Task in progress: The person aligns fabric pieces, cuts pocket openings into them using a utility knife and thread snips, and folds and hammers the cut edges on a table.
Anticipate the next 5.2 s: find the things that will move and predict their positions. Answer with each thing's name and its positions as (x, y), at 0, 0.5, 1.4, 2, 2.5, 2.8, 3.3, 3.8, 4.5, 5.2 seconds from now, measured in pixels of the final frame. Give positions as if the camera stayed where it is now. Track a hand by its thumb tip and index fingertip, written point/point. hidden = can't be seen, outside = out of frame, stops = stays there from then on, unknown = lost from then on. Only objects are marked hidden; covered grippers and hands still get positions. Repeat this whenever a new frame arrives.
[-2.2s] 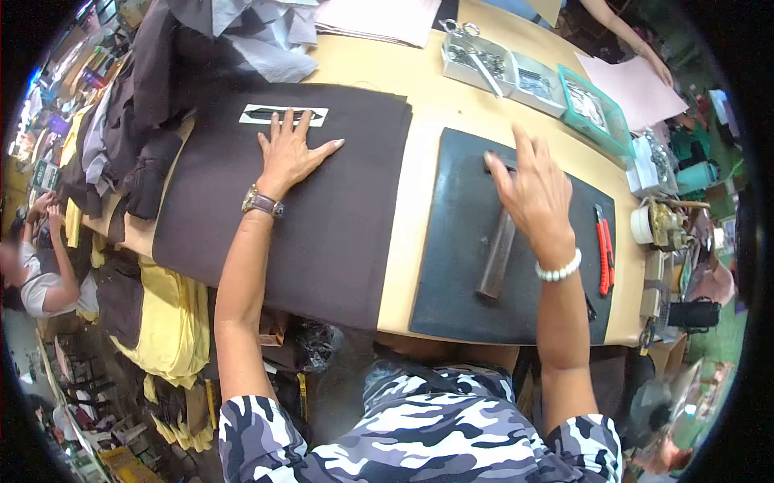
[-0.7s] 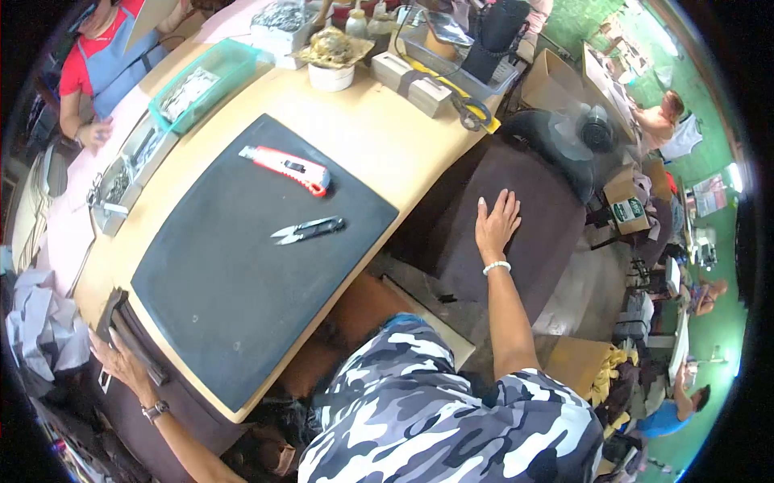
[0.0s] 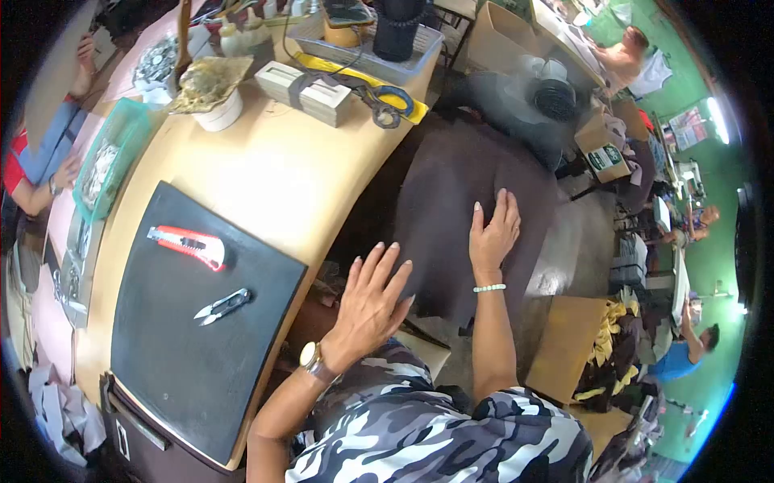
dark brown fabric panel with white pocket frames: hidden hidden hidden hidden hidden hidden hidden (541, 241) (538, 233) (559, 255)
stack of dark brown fabric panels: (472, 217) (477, 225) (476, 215) (485, 215) (476, 215) (482, 222) (478, 217) (488, 224) (486, 225) (492, 214)
left hand: (406, 299)/(408, 263) (502, 269)/(509, 247) (520, 265)/(501, 245) (538, 251)/(504, 243) (517, 232)/(500, 223) (510, 211)/(494, 209) (511, 214)/(499, 211) (512, 216)/(507, 217) (497, 213)/(475, 204) (470, 188)/(465, 191)
right hand: (478, 207)/(506, 191) (564, 259)/(566, 253) (535, 257)/(524, 265) (531, 251)/(536, 255) (516, 257)/(518, 257) (547, 262)/(547, 267) (519, 244)/(521, 242) (551, 256)/(546, 259) (545, 254)/(538, 260) (597, 242)/(588, 246)

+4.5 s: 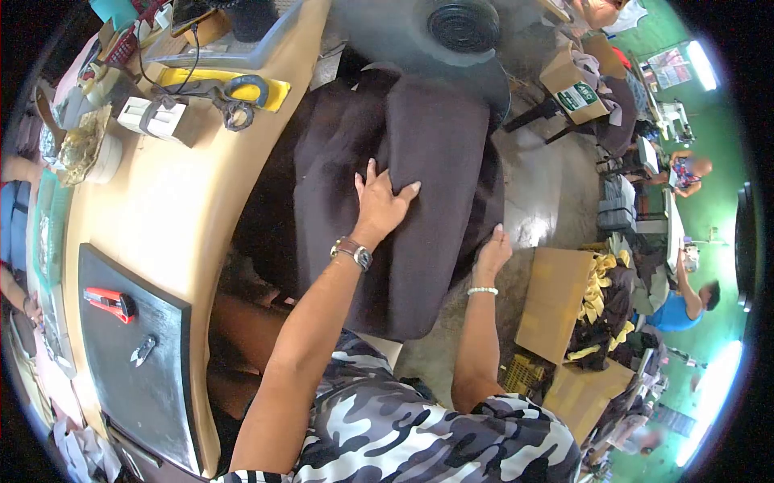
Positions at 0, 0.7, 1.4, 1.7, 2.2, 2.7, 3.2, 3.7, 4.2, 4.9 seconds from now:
dark brown fabric panel with white pocket frames: (489, 199) (510, 231) (552, 228) (599, 258) (541, 274) (525, 252) (472, 266) (490, 282) (254, 362) (97, 438)
stack of dark brown fabric panels: (405, 205) (408, 193) (394, 195) (407, 203) (406, 203) (385, 193) (375, 187) (338, 203) stops
left hand: (416, 189)/(392, 180) (374, 166)/(375, 168) (353, 156)/(367, 164) (391, 163)/(363, 150) (418, 179)/(403, 156) (334, 155)/(317, 147) (373, 177)/(359, 147) (396, 212)/(381, 171) (241, 290)/(292, 267) (76, 419)/(71, 405)
right hand: (499, 225)/(491, 232) (561, 213)/(551, 217) (636, 259)/(632, 254) (668, 285)/(659, 276) (620, 256)/(616, 256) (589, 250)/(580, 260) (510, 230)/(505, 239) (559, 271)/(552, 289) (299, 395)/(313, 383) (125, 444)/(117, 435)

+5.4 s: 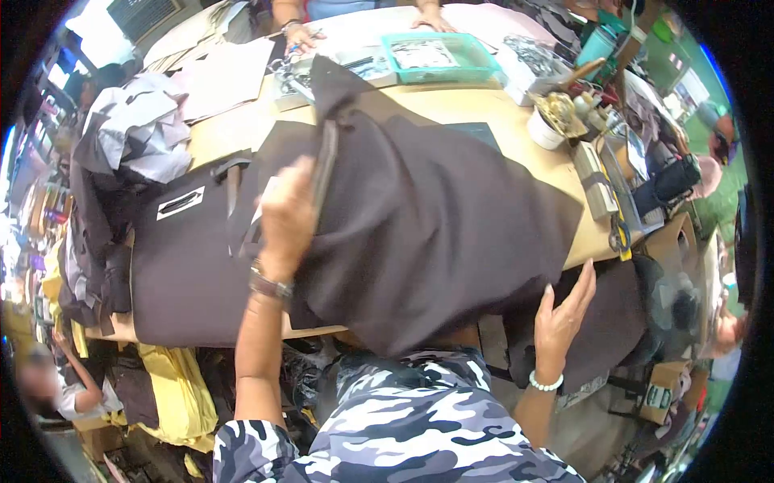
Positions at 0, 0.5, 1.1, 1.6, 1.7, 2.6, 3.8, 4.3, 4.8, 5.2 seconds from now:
dark brown fabric panel with white pocket frames: (417, 217) (406, 233) (391, 305) (168, 249) (203, 350) (369, 200) stops
dark brown fabric panel with white pocket frames: (375, 205) (331, 200) (325, 191) (56, 343) (49, 356) (289, 324) (517, 243) (558, 319) (584, 351) (590, 344)
left hand: (305, 181)/(308, 160) (260, 215)/(230, 207) (199, 202)/(198, 203) (61, 341)/(63, 344) (58, 352)/(59, 354) (184, 279)/(192, 221) (482, 297)/(496, 291) (551, 371)/(571, 338) (584, 364)/(597, 337) (578, 359)/(592, 330)
right hand: (558, 289)/(593, 260) (465, 253)/(452, 239) (434, 364)/(417, 349) (214, 437)/(189, 414) (167, 312)/(163, 283) (345, 336)/(308, 215) (533, 318)/(510, 312) (602, 355)/(598, 348) (602, 398)/(600, 399) (613, 327)/(625, 330)

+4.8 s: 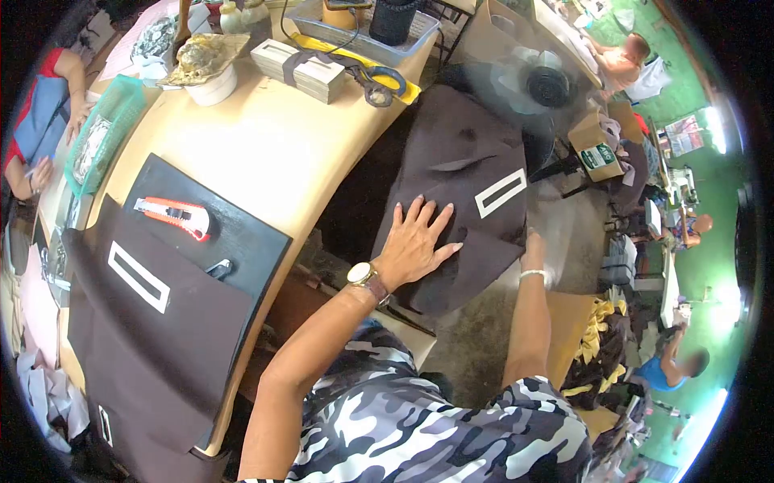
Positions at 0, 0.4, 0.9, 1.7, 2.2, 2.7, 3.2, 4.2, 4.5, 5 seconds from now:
dark brown fabric panel with white pocket frames: (460, 217) (452, 216) (454, 202) (425, 210) (441, 198) (453, 212) (450, 212) (435, 179) (435, 187) (424, 189)
left hand: (457, 248)/(448, 207) (449, 244)/(439, 202) (449, 251)/(435, 208) (196, 382)/(148, 347) (161, 376)/(141, 364) (159, 370)/(136, 357) (153, 370)/(131, 357) stops
right hand: (534, 225)/(533, 225) (471, 168)/(491, 156) (470, 134)/(484, 125) (330, 191)/(334, 170) (450, 179)/(472, 167) (474, 201)/(503, 195) (469, 201)/(498, 191) (429, 168)/(456, 147) (387, 175)/(420, 148) (397, 144)/(432, 122)

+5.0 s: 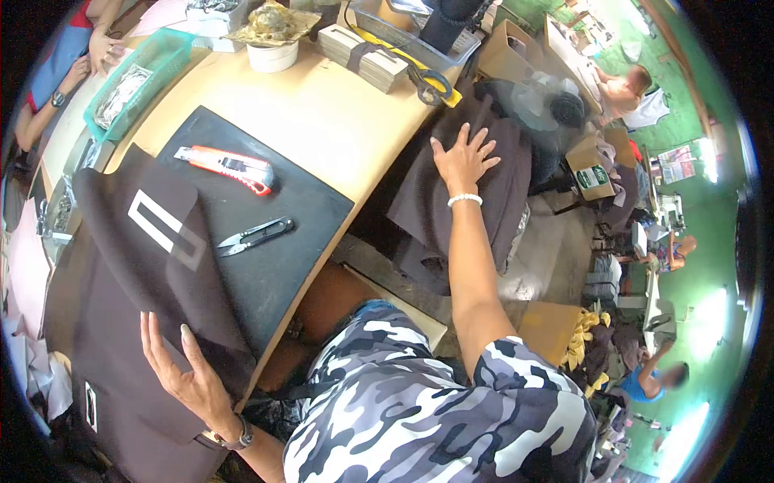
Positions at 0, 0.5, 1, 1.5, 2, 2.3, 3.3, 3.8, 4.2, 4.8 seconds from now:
left hand: (180, 331)/(150, 313) (200, 332)/(167, 305) (205, 323)/(171, 294) (200, 325)/(165, 300) (204, 317)/(172, 293) (204, 315)/(174, 292) unknown
right hand: (438, 140)/(469, 126) (418, 148)/(439, 121) (433, 137)/(436, 123) (459, 165)/(476, 147) (521, 199)/(533, 190) (520, 192)/(534, 184) (534, 215)/(536, 204) (536, 235)/(539, 224) (536, 218)/(547, 215) (484, 202)/(517, 191)

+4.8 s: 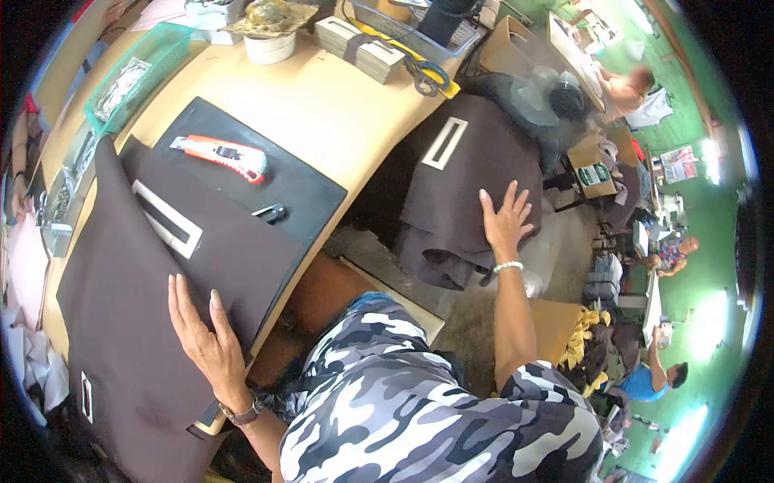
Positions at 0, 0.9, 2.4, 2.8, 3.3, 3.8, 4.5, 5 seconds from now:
red utility knife: (221, 156) (221, 156) (221, 156) (221, 156) (206, 148) (177, 236) (180, 230) (176, 238)
black thread snips: (269, 215) (269, 215) (160, 320) (238, 225) (247, 241) stops
dark brown fabric panel with white pocket frames: (157, 278) (157, 290) (185, 297) (190, 292) stops
left hand: (210, 297)/(178, 275) (146, 369)/(125, 356) (270, 272)/(227, 241) (278, 286)/(226, 267) (185, 259)/(135, 235) (187, 258)/(128, 241) (185, 255)/(127, 239) (172, 257)/(130, 241)
right hand: (482, 194)/(515, 183) (225, 249)/(191, 218) (210, 306)/(198, 297) (287, 221)/(284, 214) (222, 165)/(232, 137) (197, 253)/(158, 226) (199, 243)/(166, 218) (197, 247)/(159, 230)

